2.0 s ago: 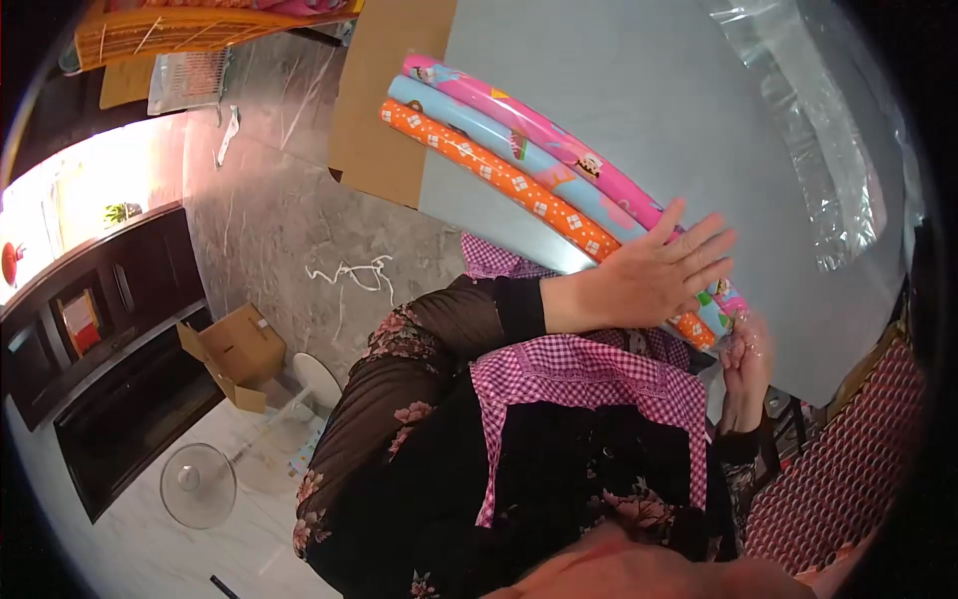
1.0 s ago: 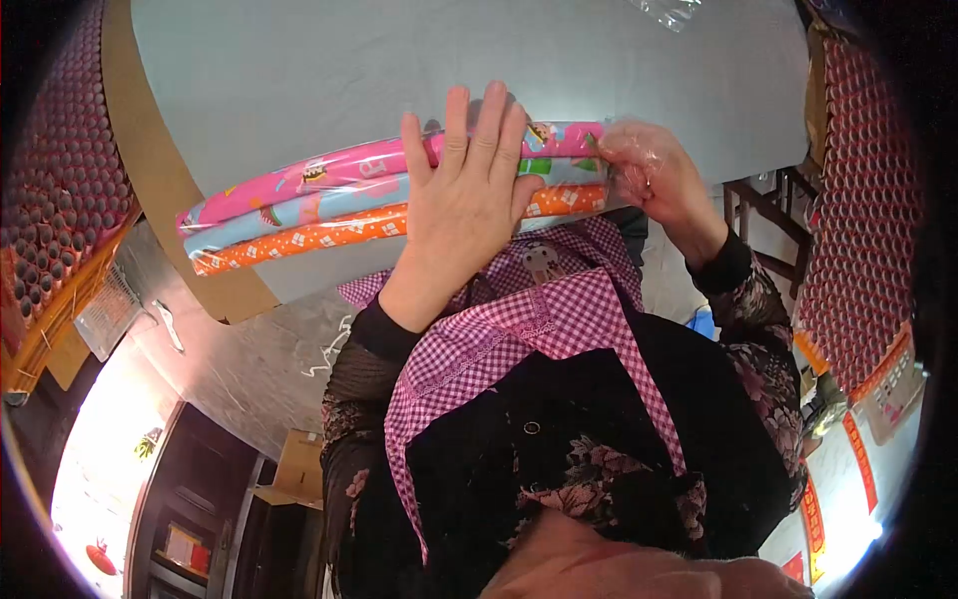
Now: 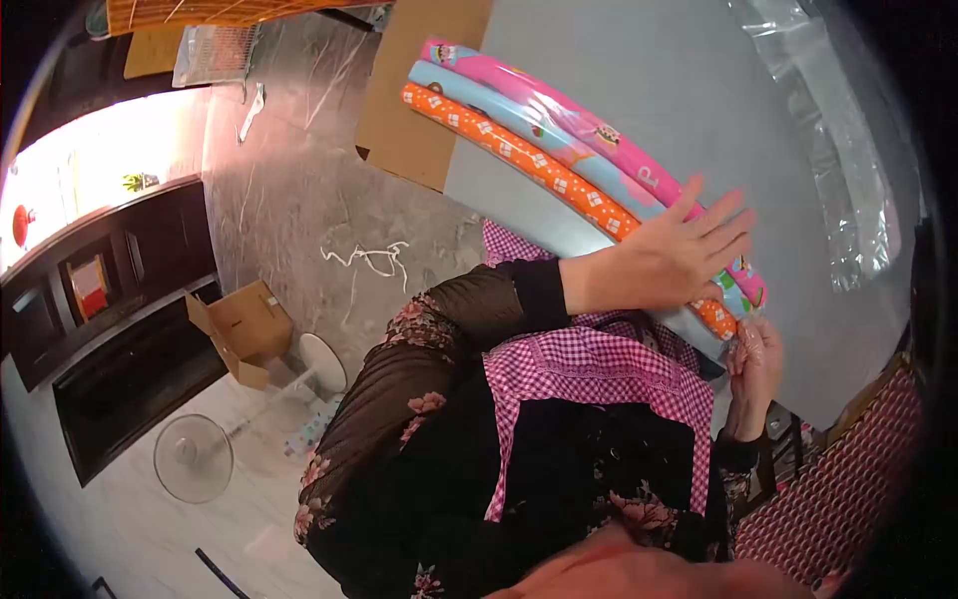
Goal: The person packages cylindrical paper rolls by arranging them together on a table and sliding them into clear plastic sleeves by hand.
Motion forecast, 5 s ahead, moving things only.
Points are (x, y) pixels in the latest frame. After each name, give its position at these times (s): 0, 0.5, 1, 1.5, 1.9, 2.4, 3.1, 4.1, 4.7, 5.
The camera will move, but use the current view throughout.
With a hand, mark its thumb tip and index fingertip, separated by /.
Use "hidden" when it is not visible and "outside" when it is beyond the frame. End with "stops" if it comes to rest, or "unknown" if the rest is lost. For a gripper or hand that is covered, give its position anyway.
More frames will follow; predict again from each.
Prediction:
three patterned paper rolls in a clear sleeve: (590, 168) (597, 167) (600, 168) (633, 152) (643, 152) (657, 159) (632, 147) (622, 147) (631, 149) (633, 150)
left hand: (715, 299)/(743, 241) (714, 297)/(746, 243) (716, 302)/(744, 247) (728, 236)/(748, 186) (729, 231)/(748, 182) (712, 219)/(737, 168) (660, 209)/(664, 134) (660, 221)/(670, 150) stops
right hand: (746, 319)/(743, 323) (750, 316)/(754, 328) (748, 319)/(748, 328) (770, 285)/(761, 282) (753, 290)/(745, 287) (762, 294)/(759, 288) (747, 294)/(749, 290) (749, 282)/(744, 292) stops

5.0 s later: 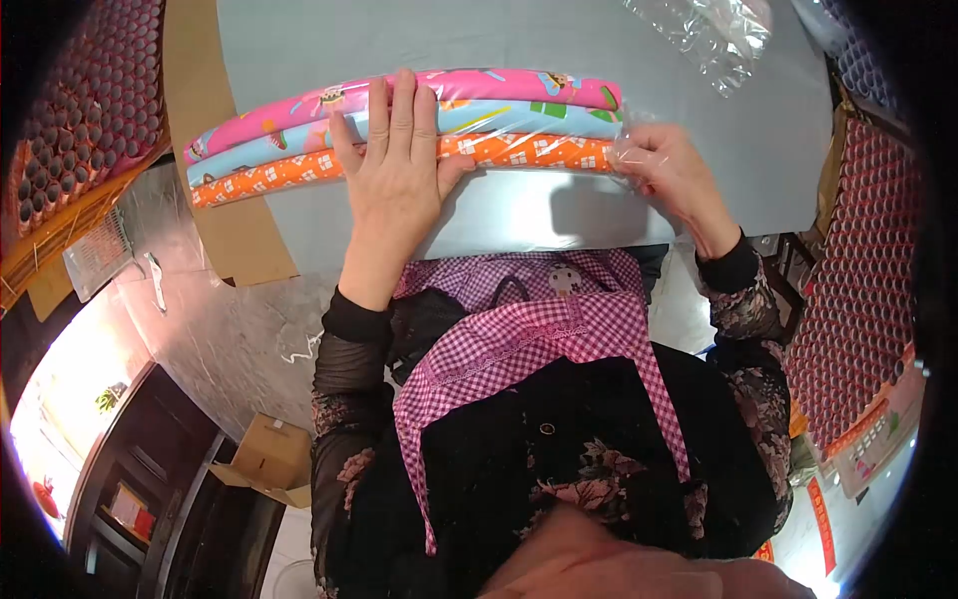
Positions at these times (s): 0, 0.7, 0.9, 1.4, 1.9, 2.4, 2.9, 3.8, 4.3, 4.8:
three patterned paper rolls in a clear sleeve: (397, 120) (383, 124) (364, 130) (359, 124) (357, 117) (360, 152) (395, 151) (413, 125) (430, 143) (433, 143)
left hand: (473, 155)/(422, 89) (456, 155)/(414, 94) (465, 160)/(417, 96) (462, 165)/(413, 102) (462, 164)/(406, 103) (463, 184)/(399, 140) (518, 226)/(476, 179) (503, 153)/(468, 88) (500, 185)/(474, 129) (525, 147)/(509, 80)
right hand: (614, 156)/(619, 169) (683, 142)/(681, 154) (734, 139)/(734, 104) (623, 159)/(611, 78) (637, 145)/(620, 95) (614, 276)/(605, 284) (599, 292)/(589, 295) (642, 208)/(631, 202) (644, 184)/(646, 174) (669, 207)/(678, 173)

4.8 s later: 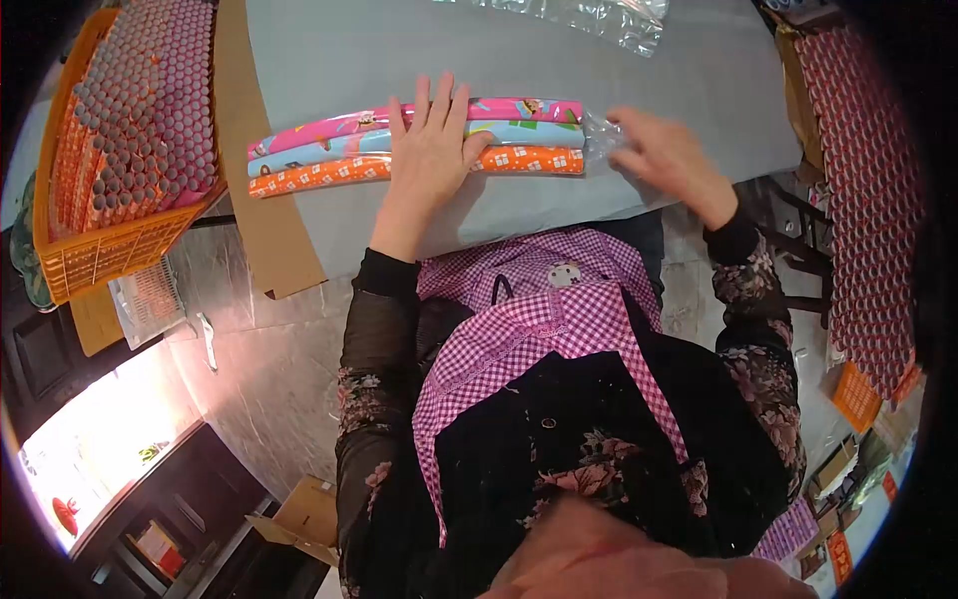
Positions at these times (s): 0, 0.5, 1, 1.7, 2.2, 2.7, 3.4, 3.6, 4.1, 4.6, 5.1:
right hand: (618, 147)/(612, 114) (686, 144)/(683, 137) (657, 148)/(656, 144) (666, 149)/(670, 143) (624, 168)/(616, 147) (631, 148)/(628, 156) (594, 154)/(588, 150) (598, 154)/(593, 150) (613, 172)/(588, 160) (598, 157)/(586, 152) (594, 153)/(603, 167)

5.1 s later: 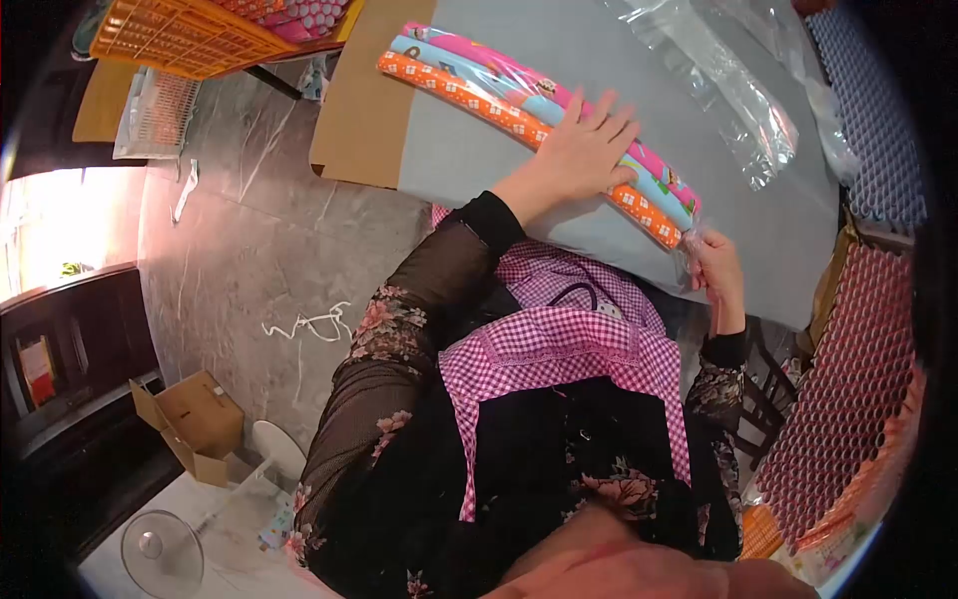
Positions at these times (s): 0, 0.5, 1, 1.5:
right hand: (687, 233)/(687, 248) (689, 223)/(690, 237) (701, 220)/(706, 232) (693, 227)/(695, 235)

